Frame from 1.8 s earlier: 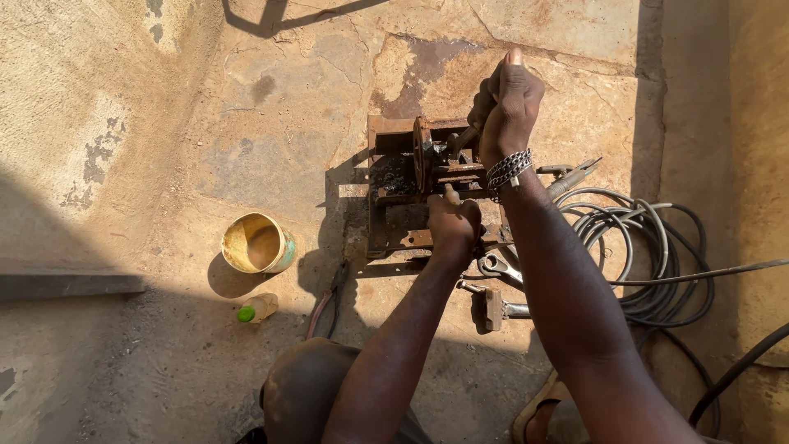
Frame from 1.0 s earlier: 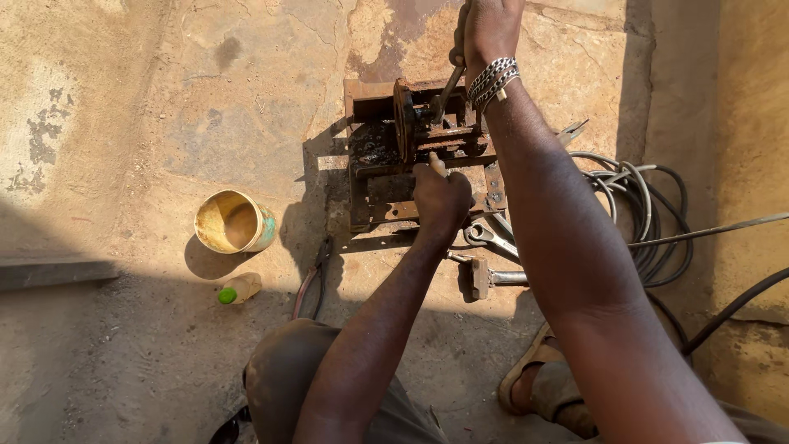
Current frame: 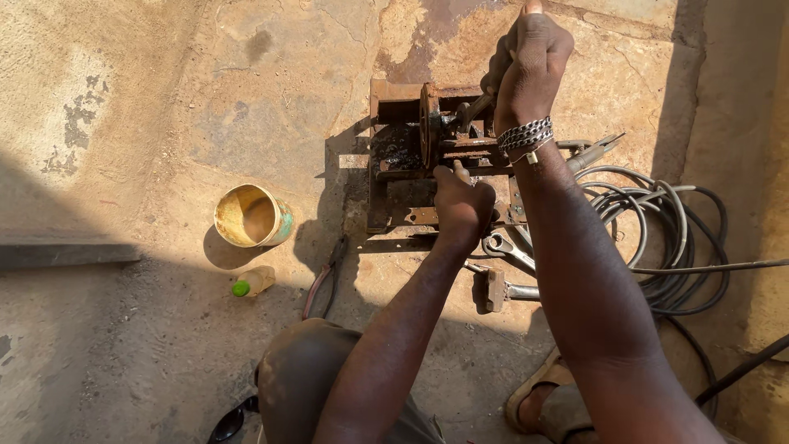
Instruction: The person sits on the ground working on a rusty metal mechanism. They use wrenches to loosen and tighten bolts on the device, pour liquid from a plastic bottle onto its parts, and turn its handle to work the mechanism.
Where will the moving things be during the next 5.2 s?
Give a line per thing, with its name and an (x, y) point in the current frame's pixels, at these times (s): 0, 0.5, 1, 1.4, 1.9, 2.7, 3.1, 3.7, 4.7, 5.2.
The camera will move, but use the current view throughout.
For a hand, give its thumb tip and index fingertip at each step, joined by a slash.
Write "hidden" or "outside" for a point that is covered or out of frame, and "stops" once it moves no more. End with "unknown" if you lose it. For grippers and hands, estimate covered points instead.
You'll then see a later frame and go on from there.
open-ended steel wrench: (481, 105) (481, 85) (481, 127) (479, 102) (482, 121) (481, 80) (484, 125) (478, 116) (488, 82) (478, 127)
left hand: (484, 185)/(460, 177) (474, 173)/(459, 176) (464, 166)/(460, 174) (481, 187)/(459, 178) (479, 173)/(464, 176) (481, 179)/(463, 173) (477, 177)/(461, 174) (477, 176)/(460, 166) (478, 174)/(467, 175) (456, 161)/(458, 170)
right hand: (540, 3)/(526, 56) outside/(512, 22) (526, 102)/(516, 140) outside/(531, 38) (528, 57)/(523, 98) outside (533, 89)/(522, 115) (534, 71)/(524, 111) outside/(523, 28) (538, 102)/(514, 138)

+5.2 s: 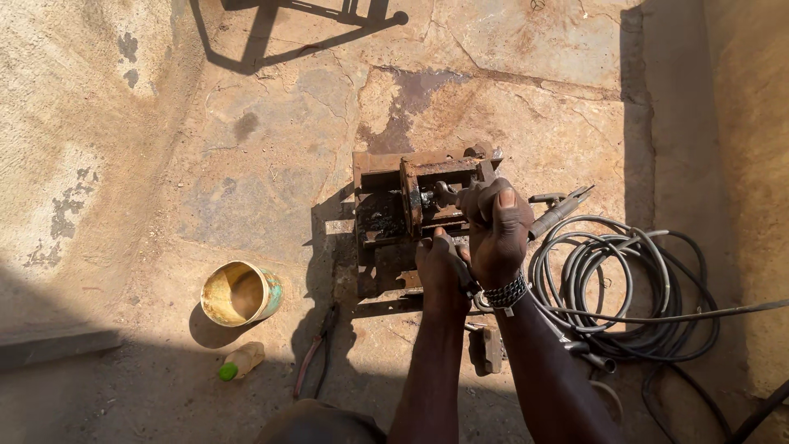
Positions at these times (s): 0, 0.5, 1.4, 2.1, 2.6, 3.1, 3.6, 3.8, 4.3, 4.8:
open-ended steel wrench: (455, 197) (450, 168) (454, 195) (443, 153) (449, 181) (461, 164) (449, 159) (519, 169) (471, 162) (467, 167)
left hand: (439, 223)/(442, 231) (471, 237)/(447, 227) (454, 222)/(455, 232) (461, 234)/(445, 235) (459, 227)/(461, 238) (461, 233)/(451, 238) (475, 238)/(460, 236) (472, 231)/(460, 238) (302, 320)/(268, 333) (269, 339)/(225, 362)
right hand: (506, 174)/(489, 205) (471, 75)/(468, 119) (494, 158)/(483, 195) (455, 63)/(448, 95) (481, 116)/(470, 154) (505, 83)/(496, 120) (426, 38)/(433, 79) (560, 94)/(553, 137) (474, 175)/(480, 171) (468, 182)/(476, 171)

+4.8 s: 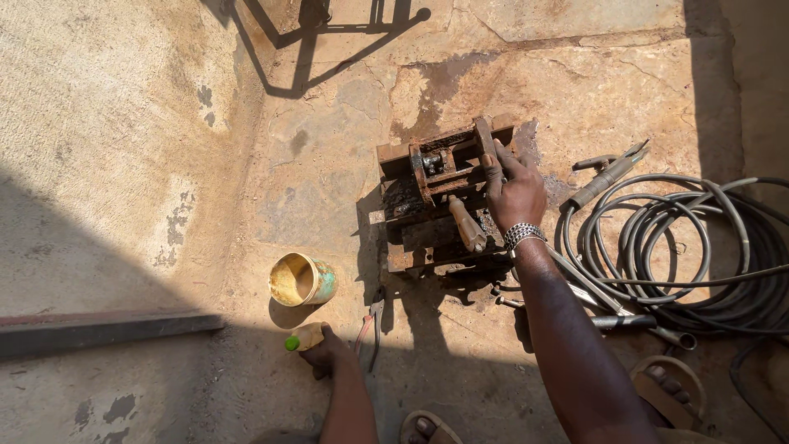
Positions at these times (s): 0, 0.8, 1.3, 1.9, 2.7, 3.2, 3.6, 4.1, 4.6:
open-ended steel wrench: (486, 143) (473, 136) (471, 135) (471, 136) (491, 129) (519, 123) (525, 119) (508, 125) (501, 127)
plastic bottle with green cap: (307, 337) (351, 210) (392, 162) (397, 153) (351, 227) (357, 204) (367, 198) (331, 298) (317, 331)
rusty metal mechanism with handle: (446, 201) (445, 202) (449, 205) (449, 205) (452, 194) (463, 190) (468, 186) (458, 193) (456, 198)
left hand: (332, 321)/(299, 341) (357, 228)/(337, 203) (364, 152)/(368, 150) (373, 132)/(369, 141) (352, 235)/(338, 219) (356, 208)/(350, 196) (371, 198)/(360, 190) (347, 304)/(338, 279) (328, 338)/(311, 311)
right hand: (487, 157)/(498, 145) (472, 147)/(482, 137) (468, 147)/(479, 138) (469, 147)/(479, 138) (496, 141)/(503, 133) (514, 132)/(529, 128) (522, 128)/(534, 131) (504, 132)/(520, 132) (494, 132)/(512, 133)

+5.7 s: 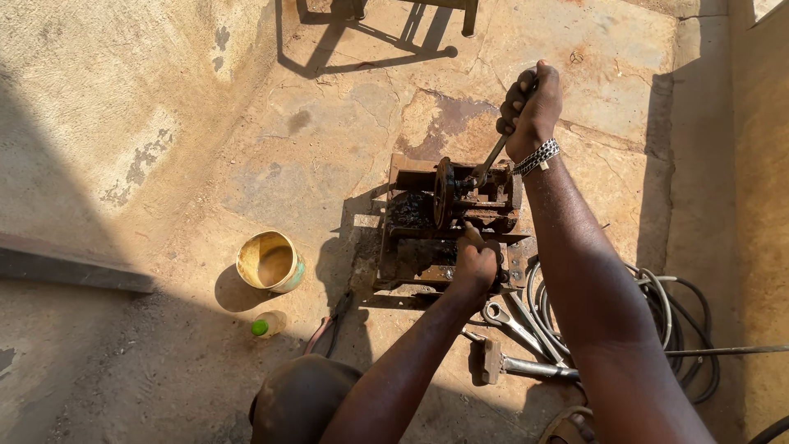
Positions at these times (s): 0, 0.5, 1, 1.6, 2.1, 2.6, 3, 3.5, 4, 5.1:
open-ended steel wrench: (496, 150) (489, 154) (488, 178) (493, 191) (493, 200) (522, 164) (495, 156) (492, 160) (488, 163) (496, 157)
left hand: (494, 249)/(485, 239) (495, 238)/(488, 246) (500, 233)/(489, 236) (463, 241)/(482, 243) (469, 247)/(488, 249) (496, 229)/(494, 237) (490, 227)/(494, 240) (493, 232)/(491, 239) (462, 229)/(485, 236) (463, 239)/(484, 243)
right hand: (547, 61)/(531, 88) (518, 63)/(513, 85) (545, 122)/(528, 144) (547, 182)/(534, 200) (549, 232)/(535, 241) (614, 90)/(583, 124) (537, 67)/(526, 96) (522, 77)/(519, 99) (519, 81)/(514, 108) (534, 61)/(529, 96)

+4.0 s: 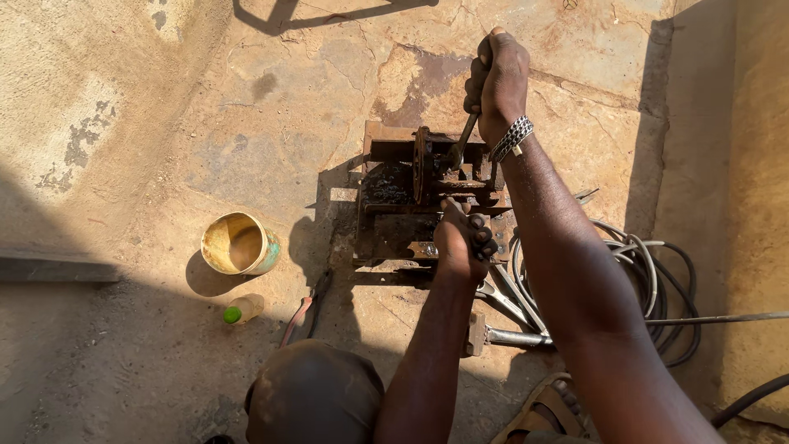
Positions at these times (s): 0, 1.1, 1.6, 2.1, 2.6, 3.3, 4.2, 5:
open-ended steel wrench: (469, 128) (475, 122) (474, 127) (471, 155) (471, 176) (533, 167) (538, 210) hidden
left hand: (442, 200)/(467, 207) (443, 211)/(465, 216) (438, 228)/(465, 229) (443, 228)/(468, 228) (449, 209)/(472, 217) (479, 182)/(492, 192) (429, 241)/(421, 236) (319, 351)/(289, 345)
right hand: (502, 30)/(496, 64) (518, 5)/(511, 48) (530, 34)/(520, 88) (549, 173)/(535, 210) (519, 224)/(509, 238) (615, 125)/(589, 151) (588, 176)/(575, 196) (550, 262)/(565, 289)

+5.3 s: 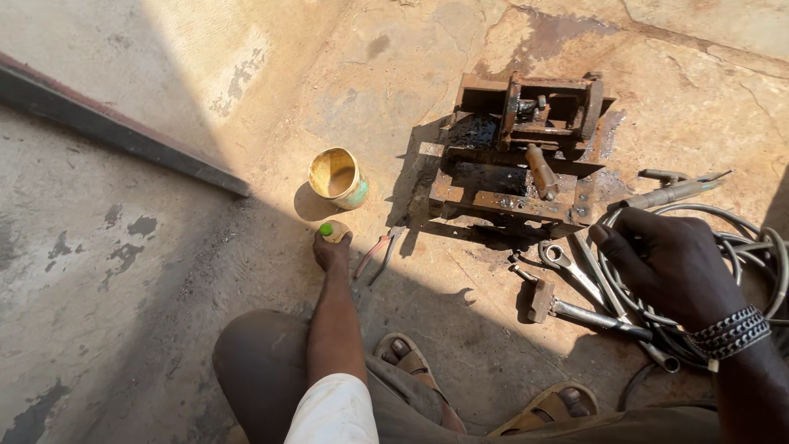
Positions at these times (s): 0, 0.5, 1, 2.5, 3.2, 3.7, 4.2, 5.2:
plastic bottle with green cap: (334, 233) (434, 186) (481, 174) (544, 196) (520, 179) (415, 135) (429, 119) (428, 122)
left hand: (355, 228)/(324, 222) (429, 186)/(413, 178) (467, 154)/(438, 120) (524, 174)/(503, 154) (502, 153)/(495, 135) (408, 134)/(412, 109) (426, 104)/(432, 112) (427, 120)/(432, 112)
right hand: (594, 232)/(621, 250) (658, 177)/(676, 213) (661, 180)/(673, 207) (649, 189)/(666, 215) (641, 191)/(657, 216) (630, 210)/(659, 228) (657, 231)/(684, 248) (644, 229)/(675, 252)

